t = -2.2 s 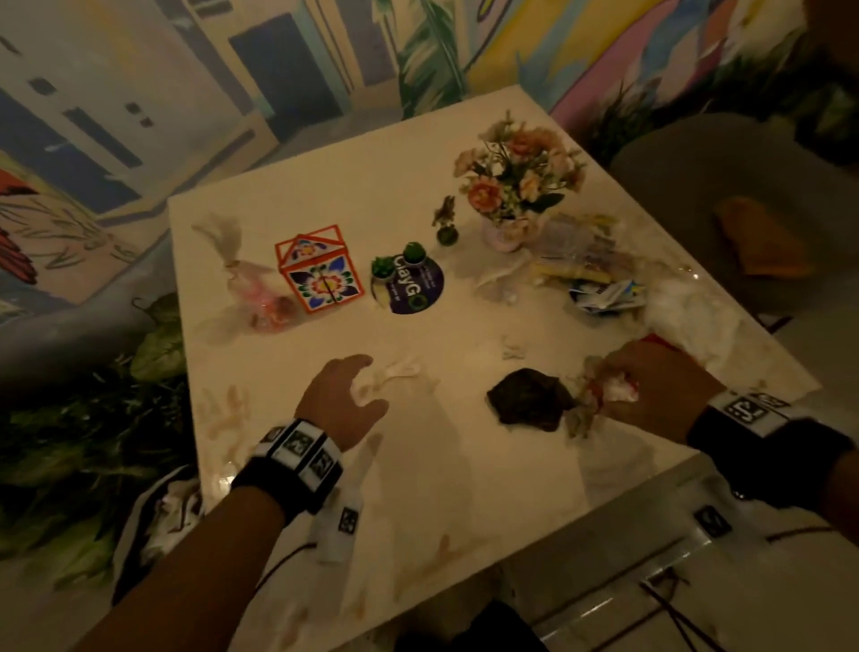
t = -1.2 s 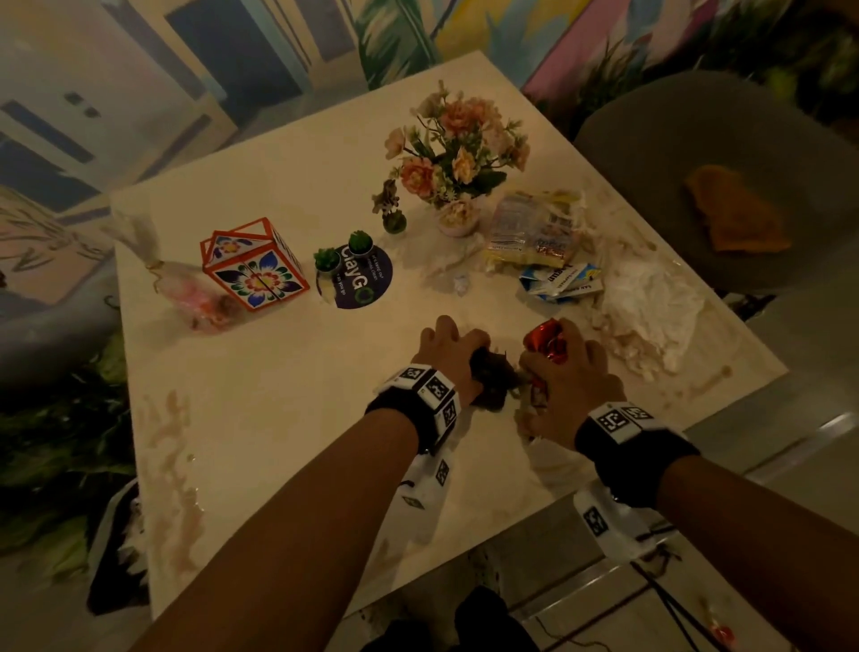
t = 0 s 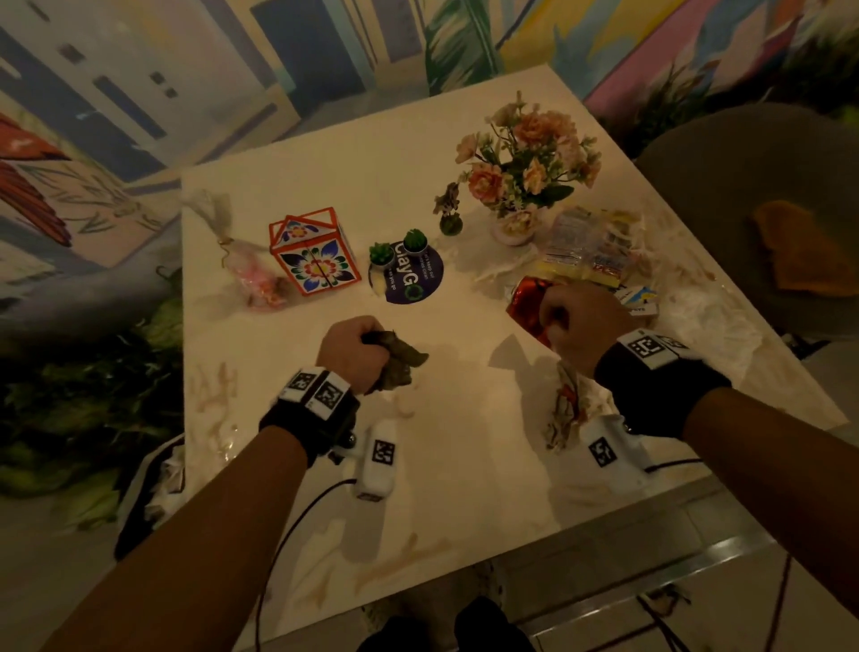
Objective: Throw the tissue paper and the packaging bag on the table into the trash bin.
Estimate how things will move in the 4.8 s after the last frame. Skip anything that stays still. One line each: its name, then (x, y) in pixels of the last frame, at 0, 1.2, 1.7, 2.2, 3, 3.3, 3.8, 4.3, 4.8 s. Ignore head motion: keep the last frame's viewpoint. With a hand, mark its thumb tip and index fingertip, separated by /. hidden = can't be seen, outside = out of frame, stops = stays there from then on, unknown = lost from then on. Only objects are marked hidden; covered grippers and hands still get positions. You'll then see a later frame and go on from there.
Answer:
dark crumpled wrapper: (395, 356) (49, 472) (52, 510) (159, 489) hidden hidden hidden hidden hidden
shiny red packaging: (532, 307) (140, 415) (99, 468) (177, 466) (218, 456) (187, 455) (116, 462) hidden hidden
left hand: (376, 363)/(392, 351) (27, 476)/(34, 459) (29, 516)/(37, 508) (139, 487)/(147, 478) (194, 490)/(187, 476) (140, 493)/(145, 477) (62, 502)/(69, 486) (203, 445)/(203, 433) (353, 388)/(354, 376)
right hand: (552, 328)/(541, 324) (157, 415)/(147, 404) (107, 488)/(104, 482) (171, 495)/(170, 481) (210, 485)/(208, 475) (174, 494)/(173, 472) (83, 523)/(98, 506) (436, 422)/(440, 403) (625, 343)/(630, 331)

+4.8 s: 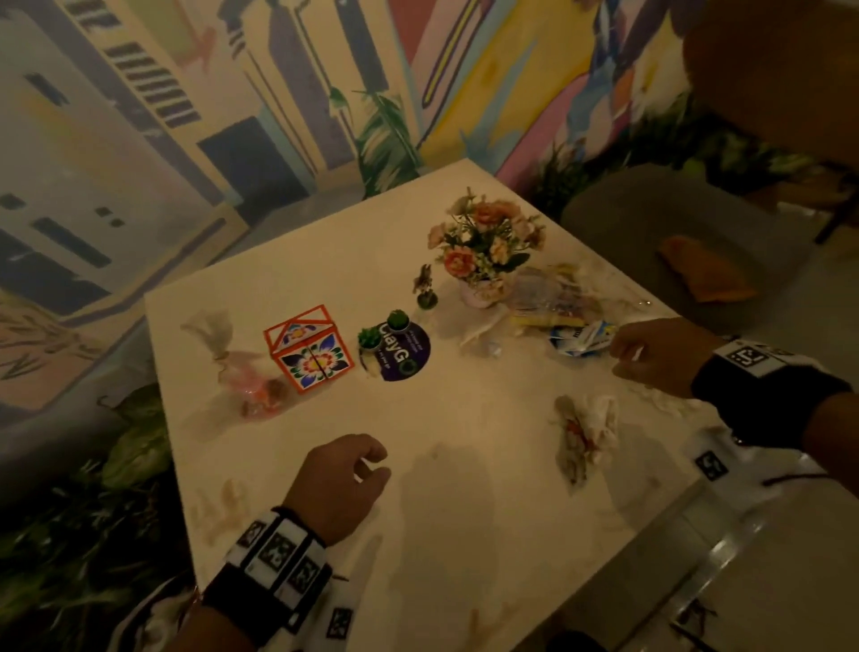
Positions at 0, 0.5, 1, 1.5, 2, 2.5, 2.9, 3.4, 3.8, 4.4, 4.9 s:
blue and white packet: (581, 337) (581, 337) (581, 337) (549, 349) (564, 338) (540, 355) (520, 336) (459, 343) (302, 436) (115, 629) outside
large white tissue: (643, 344) (653, 322) (662, 305) (619, 373) (628, 369) (606, 376) (612, 347) (556, 335) (471, 376) (394, 428) (159, 611)
crumpled pale tissue: (483, 333) (483, 333) (491, 342) (498, 352) hidden hidden hidden hidden hidden hidden hidden
left hand: (387, 473)/(387, 460) (492, 365)/(469, 327) (537, 339)/(505, 307) (487, 360)/(487, 357) (584, 353)/(515, 336) (533, 393)/(497, 358) (512, 367)/(484, 354) (453, 389)/(432, 363) (322, 473)/(312, 435) (165, 649)/(141, 611) outside
right hand: (614, 373)/(613, 362) (609, 356)/(599, 306) (577, 363)/(569, 320) (585, 351)/(579, 352) (597, 397)/(573, 360) (603, 384)/(591, 382) (601, 345)/(609, 336) (542, 325)/(545, 330) (467, 355)/(466, 352) (391, 386)/(384, 397) (190, 532)/(184, 541)

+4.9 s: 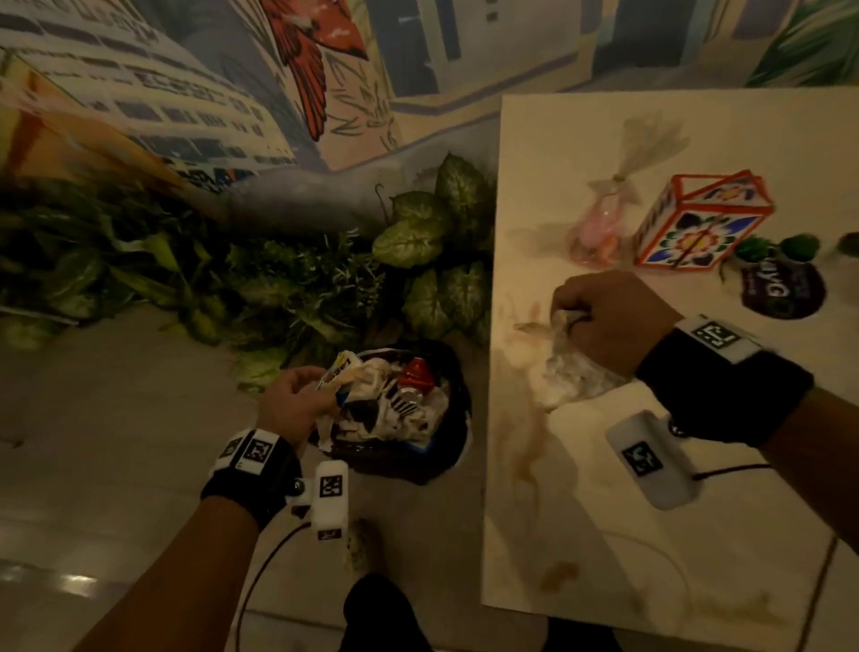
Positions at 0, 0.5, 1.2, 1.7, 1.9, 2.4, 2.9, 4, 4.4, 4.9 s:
blue and white packet: (340, 372) (247, 368) (332, 364) (358, 378) (362, 377) (341, 370) (341, 370) hidden hidden hidden
large white tissue: (566, 367) (366, 382) (391, 408) (396, 418) stops
left hand: (334, 406)/(327, 379) (283, 398)/(280, 377) (363, 395)/(345, 375) (381, 406)/(357, 380) (382, 401)/(359, 380) (376, 409)/(360, 370) (311, 385)/(309, 380) (720, 433)/(716, 419) (789, 423)/(780, 399) (775, 409)/(779, 412)
right hand: (575, 320)/(558, 324) (380, 359)/(362, 360) (406, 410)/(412, 403) (400, 407)/(413, 411) (401, 406)/(415, 408) (403, 422)/(403, 417) (348, 423)/(350, 418) outside outside outside

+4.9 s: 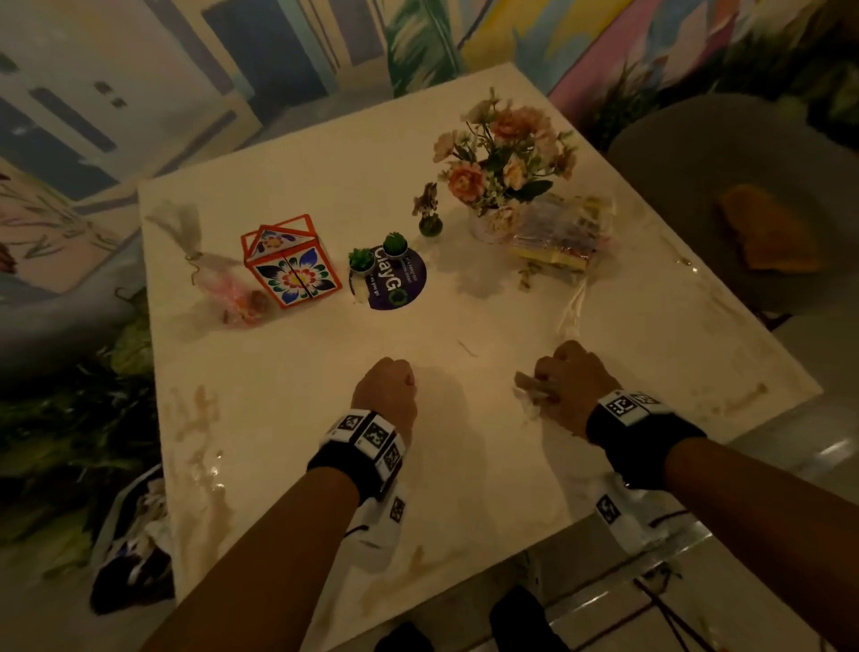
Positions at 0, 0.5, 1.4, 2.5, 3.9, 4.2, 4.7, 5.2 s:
crumpled paper wrapper with red marks: (536, 389) (587, 352) (654, 317) (672, 300) (324, 327) (131, 413) (59, 448) hidden
thin white paper strip: (573, 309) (573, 309) (573, 309) (584, 344) (59, 498) (6, 549) hidden hidden
left hand: (402, 389)/(408, 388) (463, 363)/(468, 354) (524, 276)/(535, 264) (553, 328)/(548, 314) (23, 529)/(15, 527) outside (36, 558)/(31, 558) (128, 504)/(127, 487)
right hand: (541, 405)/(537, 383) (589, 361)/(595, 349) (644, 321)/(652, 314) (666, 304)/(676, 295) (313, 327)/(308, 316) (136, 404)/(98, 414) (53, 464)/(49, 466) (195, 510)/(219, 498)

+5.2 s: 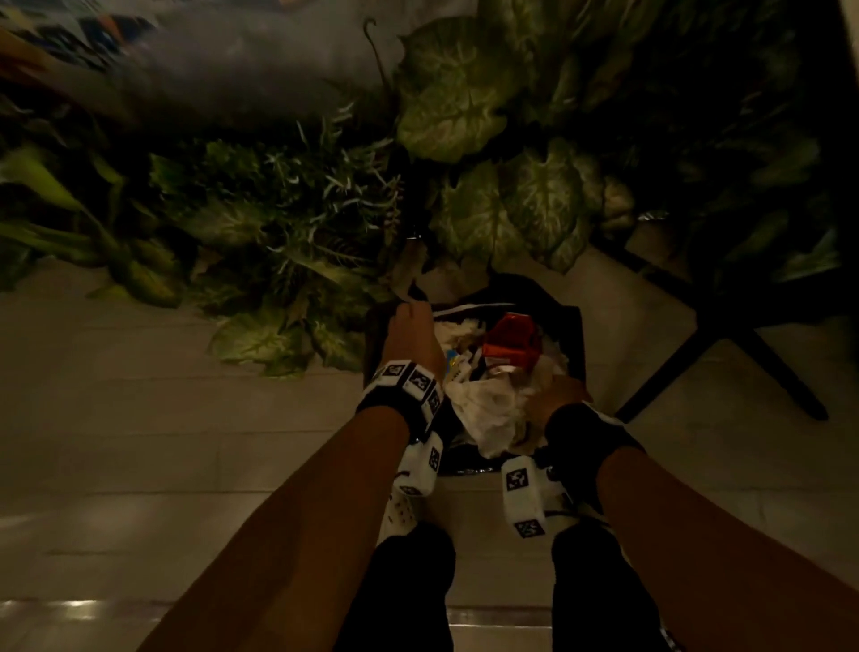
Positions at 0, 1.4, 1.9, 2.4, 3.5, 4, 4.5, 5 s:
left hand: (430, 345)/(424, 319) (548, 376)/(550, 361) (466, 468)/(480, 452) unknown
right hand: (521, 390)/(535, 381) outside outside unknown

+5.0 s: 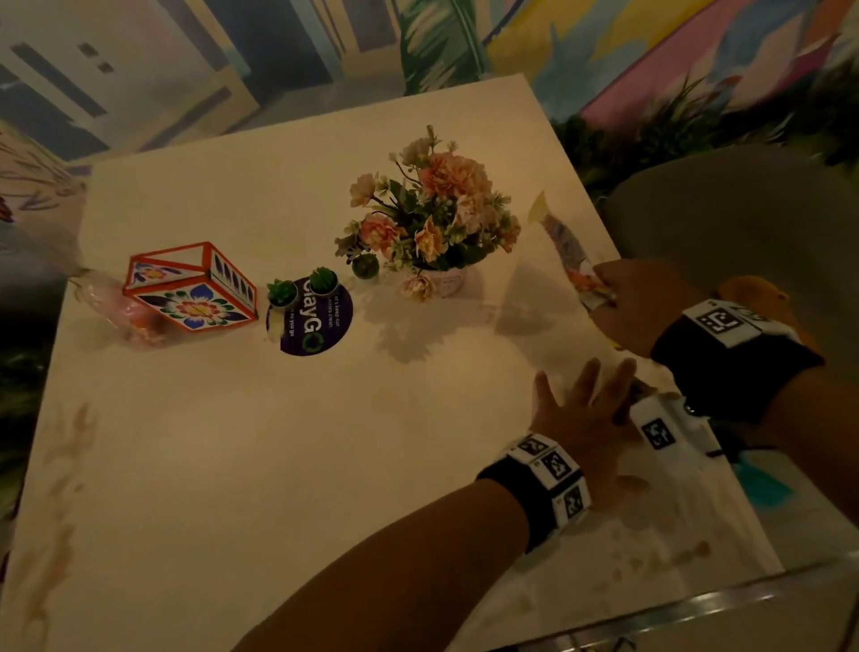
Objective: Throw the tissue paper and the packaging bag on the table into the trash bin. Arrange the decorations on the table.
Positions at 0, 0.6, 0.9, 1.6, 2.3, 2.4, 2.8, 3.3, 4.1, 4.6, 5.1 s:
clear and yellow packaging bag: (569, 250) (562, 294) (448, 385) outside outside outside (69, 476) (117, 477) (95, 489) (97, 497) (97, 497)
brown crumpled scrap: (636, 398) (360, 410) (218, 417) outside hidden hidden hidden hidden hidden hidden hidden
left hand: (640, 483)/(658, 402) (470, 405)/(483, 362) (209, 481)/(231, 435) outside outside outside (10, 510)/(19, 493) (63, 511)/(73, 475) (38, 533)/(40, 481) outside unknown
right hand: (592, 299)/(589, 285) (587, 332)/(582, 328) (474, 422)/(458, 407) outside outside outside (14, 539)/(53, 494) (76, 535)/(99, 486) (55, 535)/(87, 481) outside unknown

